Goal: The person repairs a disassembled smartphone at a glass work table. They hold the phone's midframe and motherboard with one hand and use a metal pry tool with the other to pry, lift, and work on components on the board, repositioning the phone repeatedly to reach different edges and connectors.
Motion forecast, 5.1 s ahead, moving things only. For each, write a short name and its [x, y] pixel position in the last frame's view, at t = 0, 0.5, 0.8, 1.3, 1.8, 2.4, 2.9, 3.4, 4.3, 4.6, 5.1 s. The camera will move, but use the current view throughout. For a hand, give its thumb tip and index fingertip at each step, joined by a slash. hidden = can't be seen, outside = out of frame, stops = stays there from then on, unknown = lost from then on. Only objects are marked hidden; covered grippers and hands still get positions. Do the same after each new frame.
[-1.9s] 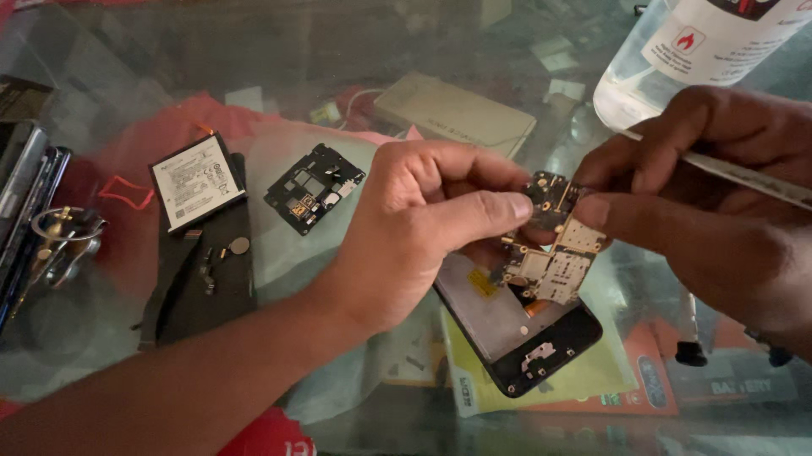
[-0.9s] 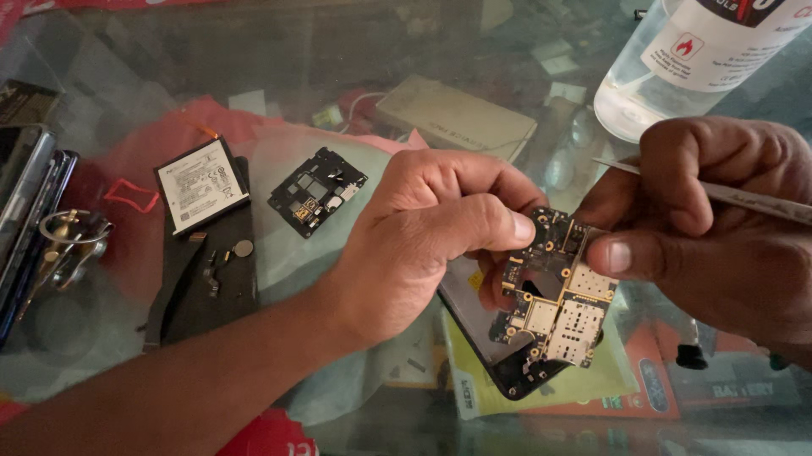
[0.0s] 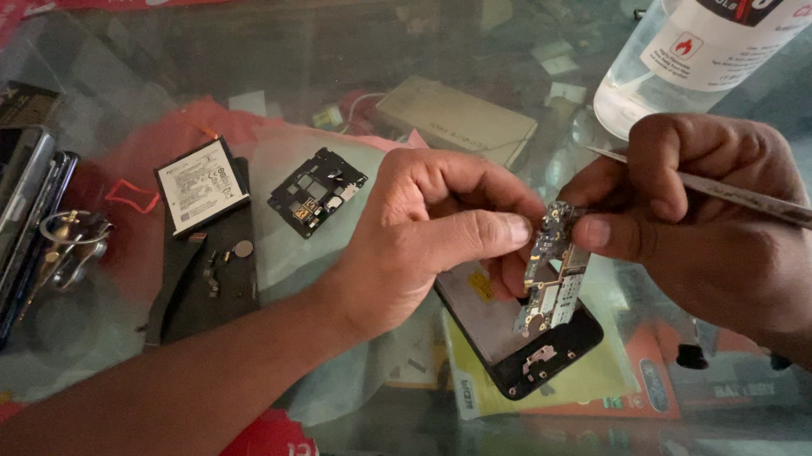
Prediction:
smartphone motherboard: [554, 269] [554, 266] [554, 269] [549, 248] [550, 249] [552, 260] [558, 270] [549, 277] [537, 281] [527, 246] [537, 243]
thin metal pry tool: [716, 190] [712, 188] [711, 190] [712, 182] [710, 185] [714, 181] [706, 191] [718, 195] [708, 206] [709, 220] [700, 231]
left hand: [515, 223]/[539, 222] [529, 224]/[541, 226] [533, 233]/[536, 230] [512, 229]/[542, 177] [513, 226]/[536, 178] [525, 266]/[556, 197] [540, 292]/[547, 252] [510, 292]/[584, 173] [524, 256]/[570, 213] [517, 230]/[531, 175] [518, 234]/[529, 176]
right hand: [597, 227]/[670, 217] [597, 223]/[663, 217] [591, 222]/[653, 219] [590, 209]/[656, 207] [591, 210]/[645, 209] [590, 209]/[649, 207] [589, 226]/[641, 215] [596, 237]/[651, 225] [569, 243]/[633, 234] [584, 210]/[585, 192] [608, 220]/[611, 196]

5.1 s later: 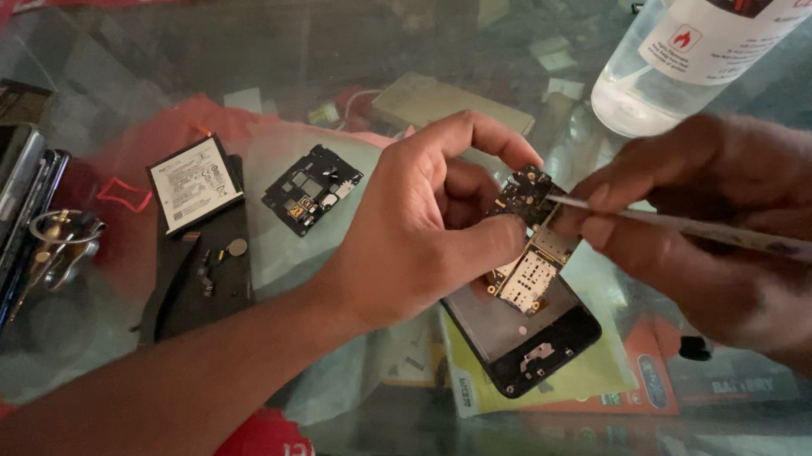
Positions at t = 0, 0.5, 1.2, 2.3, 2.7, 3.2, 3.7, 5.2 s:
smartphone motherboard: [534, 241] [547, 241] [568, 224] [574, 242] [573, 249] stops
thin metal pry tool: [698, 228] [681, 214] [691, 184] [683, 193] stops
left hand: [515, 232]/[526, 173] [533, 233]/[531, 162] [578, 310]/[546, 148] [576, 323]/[537, 178] [574, 328]/[531, 183] [571, 331]/[529, 188] [578, 334]/[534, 188] [571, 333]/[529, 187]
right hand: [606, 217]/[608, 193] [586, 211]/[593, 200] [602, 196]/[598, 201] [593, 210]/[587, 209] [592, 219]/[587, 211] [593, 221]/[586, 214] [592, 218]/[595, 213] [599, 216]/[595, 216]

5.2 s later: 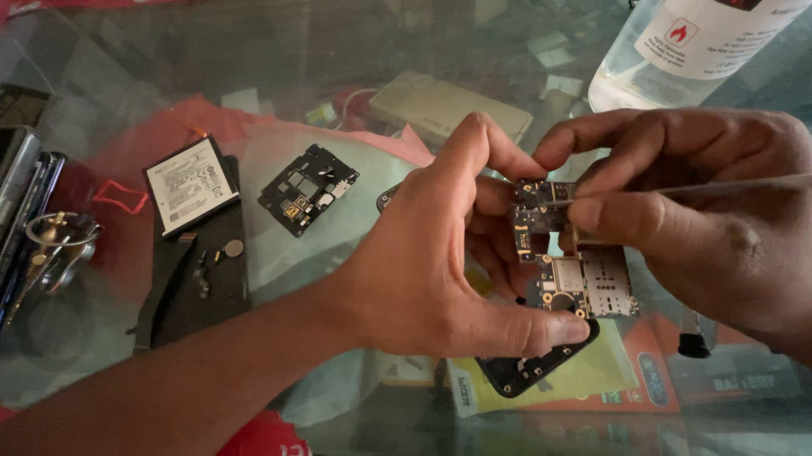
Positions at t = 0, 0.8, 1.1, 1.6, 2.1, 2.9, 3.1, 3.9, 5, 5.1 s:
smartphone motherboard: [571, 250] [570, 252] [568, 255] [556, 252] [547, 252] [551, 253] [552, 255] [550, 258] stops
thin metal pry tool: [680, 191] [681, 202] [681, 200] [690, 195] [685, 194] [692, 196] [688, 200] [685, 205] [681, 205] [686, 210]
left hand: [570, 331]/[527, 185] [568, 332]/[524, 188] [566, 341]/[519, 195] [549, 325]/[515, 192] [540, 324]/[506, 195] [551, 325]/[506, 200] [548, 329]/[505, 203] [539, 332]/[501, 203] [544, 338]/[505, 208] [541, 341]/[507, 208]
right hand: [598, 213]/[594, 213] [595, 220]/[590, 223] [584, 221]/[583, 223] [564, 220]/[568, 225] [559, 219]/[560, 222] [558, 218]/[556, 222] [563, 221]/[565, 224] [558, 227]/[561, 229] stops

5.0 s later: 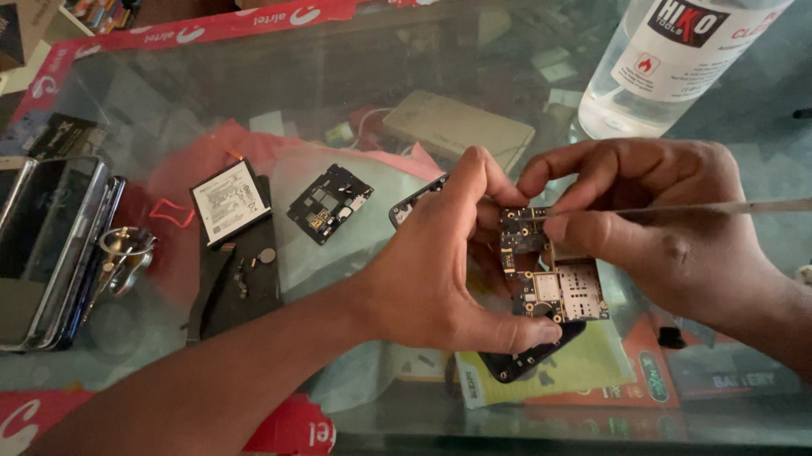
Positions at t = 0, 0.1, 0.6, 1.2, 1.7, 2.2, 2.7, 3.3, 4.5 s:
smartphone motherboard: [549, 265] [550, 266] [551, 269] [551, 270] [554, 269] [553, 262] [552, 256] [557, 259] [537, 254]
left hand: [544, 334]/[507, 216] [541, 337]/[509, 216] [543, 339]/[503, 223] [541, 340]/[509, 220] [543, 339]/[510, 217] [540, 333]/[505, 214] [539, 324]/[509, 202] [544, 323]/[517, 206] [581, 356]/[550, 142]
right hand: [565, 228]/[565, 227] [562, 233]/[562, 232] [559, 230]/[562, 232] [566, 238]/[564, 235] [567, 232]/[566, 233] [566, 223]/[565, 224] [567, 223]/[569, 225] [568, 228]/[573, 225] [555, 218]/[559, 208]

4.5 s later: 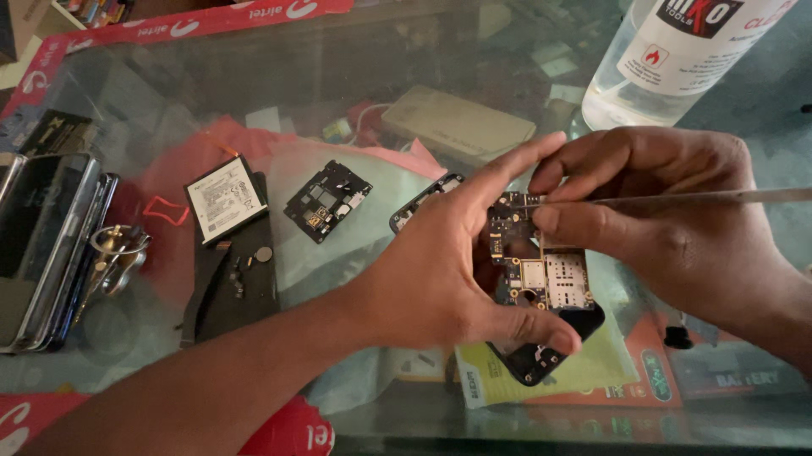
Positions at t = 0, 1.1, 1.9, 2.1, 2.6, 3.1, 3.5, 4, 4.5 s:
thin metal pry tool: [672, 199] [672, 210] [675, 211] [673, 204] [673, 207] [672, 206] [672, 212] [673, 206] [678, 216]
left hand: [585, 356]/[552, 138] [571, 347]/[561, 134] [566, 348]/[564, 136] [566, 349]/[562, 137] [566, 349]/[559, 139] [576, 349]/[568, 129] [569, 351]/[558, 136] [565, 347]/[557, 139] [574, 350]/[566, 130]
right hand: [557, 216]/[561, 206] [558, 231]/[566, 232] [559, 227]/[572, 230] [557, 223]/[569, 226] [559, 221]/[568, 224] [559, 225]/[568, 228] [558, 230]/[569, 229] [560, 226]/[567, 227] [562, 235]/[569, 236]

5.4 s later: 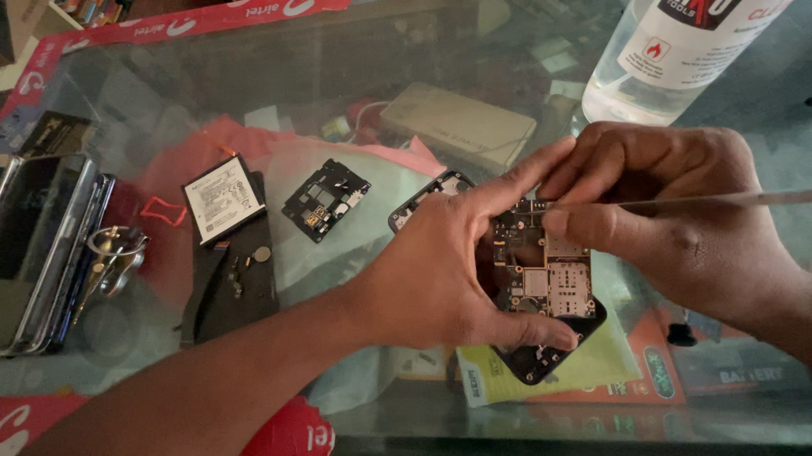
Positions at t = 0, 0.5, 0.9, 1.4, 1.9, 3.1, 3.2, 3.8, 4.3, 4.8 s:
left hand: [586, 347]/[573, 125] [573, 346]/[566, 133] [576, 349]/[569, 130] [565, 346]/[563, 139] [571, 347]/[566, 137] [566, 347]/[558, 138] [575, 351]/[565, 130] [568, 348]/[562, 137] [558, 346]/[556, 141] [568, 343]/[557, 140]

